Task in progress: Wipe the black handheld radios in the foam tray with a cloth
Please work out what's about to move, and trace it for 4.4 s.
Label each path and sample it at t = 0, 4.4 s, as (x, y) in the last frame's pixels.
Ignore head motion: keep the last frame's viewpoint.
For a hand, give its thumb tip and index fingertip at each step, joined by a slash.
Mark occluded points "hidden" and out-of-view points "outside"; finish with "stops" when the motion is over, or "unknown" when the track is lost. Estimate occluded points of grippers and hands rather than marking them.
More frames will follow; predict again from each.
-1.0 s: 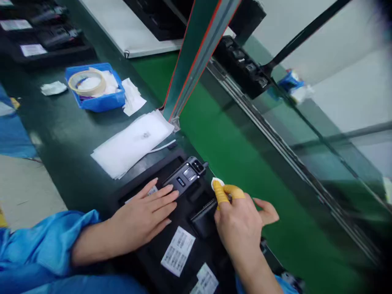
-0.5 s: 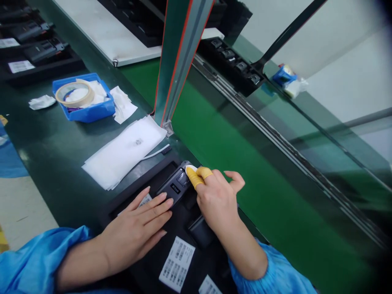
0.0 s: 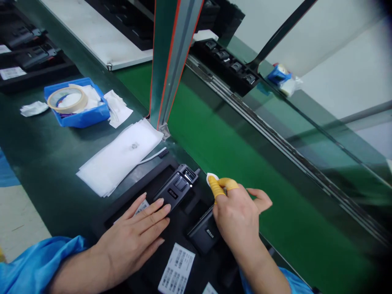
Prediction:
small white wiping cloth: (212, 178) outside
left hand: (163, 236)/(173, 222) outside

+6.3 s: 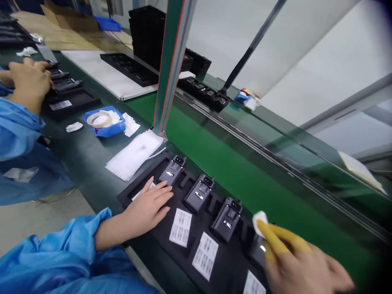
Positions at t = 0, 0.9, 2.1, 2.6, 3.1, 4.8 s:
left hand: (168, 207)/(175, 199) (171, 198)/(175, 191) (166, 203)/(175, 191) (166, 202)/(175, 191) (166, 203)/(175, 192) (164, 197)/(169, 189)

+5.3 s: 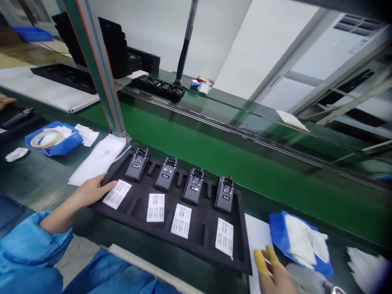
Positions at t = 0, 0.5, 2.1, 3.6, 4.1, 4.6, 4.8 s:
black foam tray with four radios: (175, 206) (168, 200) (186, 166) (251, 172) stops
black handheld radio: hidden hidden (218, 228) (218, 228) (218, 228) (216, 220) (215, 218)
black handheld radio: hidden hidden (194, 218) (194, 218) (194, 218) (196, 206) (190, 208)
left hand: (118, 180)/(113, 180) (115, 179)/(109, 179) (137, 144)/(129, 145) (181, 191)/(180, 186) (199, 227)/(195, 197) (193, 208)/(188, 191) (188, 204)/(191, 208)
right hand: (256, 254)/(259, 252) (246, 250)/(248, 240) (260, 205)/(260, 201) unknown

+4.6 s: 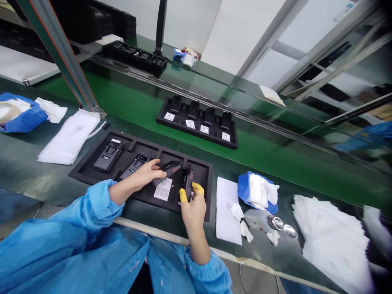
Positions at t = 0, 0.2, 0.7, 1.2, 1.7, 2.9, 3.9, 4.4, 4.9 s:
black handheld radio: (188, 183) (188, 182) (184, 183) (181, 185) (192, 184) (192, 191) (197, 195) (199, 168) (196, 173)
black handheld radio: (168, 171) (158, 170) (163, 177) (161, 175) (157, 169) (168, 179) (164, 180) (175, 160) (171, 165)
left hand: (166, 174)/(164, 163) (157, 168)/(164, 174) (170, 197)/(169, 169) (168, 194)/(169, 167) (156, 154)/(163, 169) (175, 207)/(167, 157) (163, 185)/(172, 167) (180, 157)/(176, 154) (132, 159)/(131, 149)
right hand: (186, 190)/(195, 183) (182, 187)/(192, 180) (179, 191)/(189, 179) (171, 194)/(186, 178) (200, 182)/(189, 176) (197, 190)/(183, 197) (186, 200)/(191, 190) (201, 167)/(205, 163) (168, 177)/(175, 168)

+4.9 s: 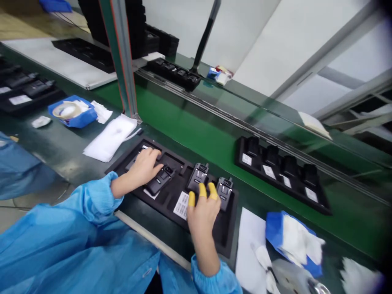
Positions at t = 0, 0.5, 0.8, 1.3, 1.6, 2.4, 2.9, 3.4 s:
black handheld radio: (159, 180) (159, 180) (155, 178) (151, 173) (164, 176) (173, 183) (178, 184) (179, 183)
black handheld radio: (140, 157) (141, 159) (127, 155) (131, 161) (141, 163) (149, 171) (143, 173) (141, 163)
left hand: (163, 166)/(162, 157) (145, 169)/(138, 151) (127, 151)/(136, 159) (132, 174)/(135, 153) (144, 178)/(147, 158) (151, 189)/(152, 161) (144, 164)/(153, 166) (132, 166)/(147, 149)
right hand: (195, 193)/(201, 185) (150, 185)/(161, 176) (148, 182)/(166, 176) (146, 181)/(158, 170) (154, 184)/(172, 171) (158, 192)/(180, 178) (185, 185)/(176, 178) (182, 185)/(176, 180)

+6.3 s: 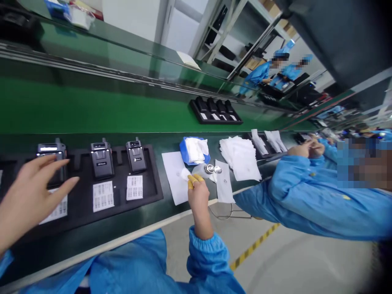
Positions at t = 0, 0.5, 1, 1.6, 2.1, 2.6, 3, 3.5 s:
small white wiping cloth: (186, 174) (193, 172) (208, 171) (159, 185) (104, 210) (104, 208) (105, 206) (104, 204)
black handheld radio: (136, 157) (136, 157) (138, 158) (127, 205) (127, 211) stops
right hand: (191, 182)/(187, 177) (198, 179)/(195, 177) (216, 179)/(213, 180) (180, 193)/(169, 186) (149, 209)/(130, 213) (149, 207)/(130, 209) (148, 206)/(131, 208) (144, 207)/(130, 210)

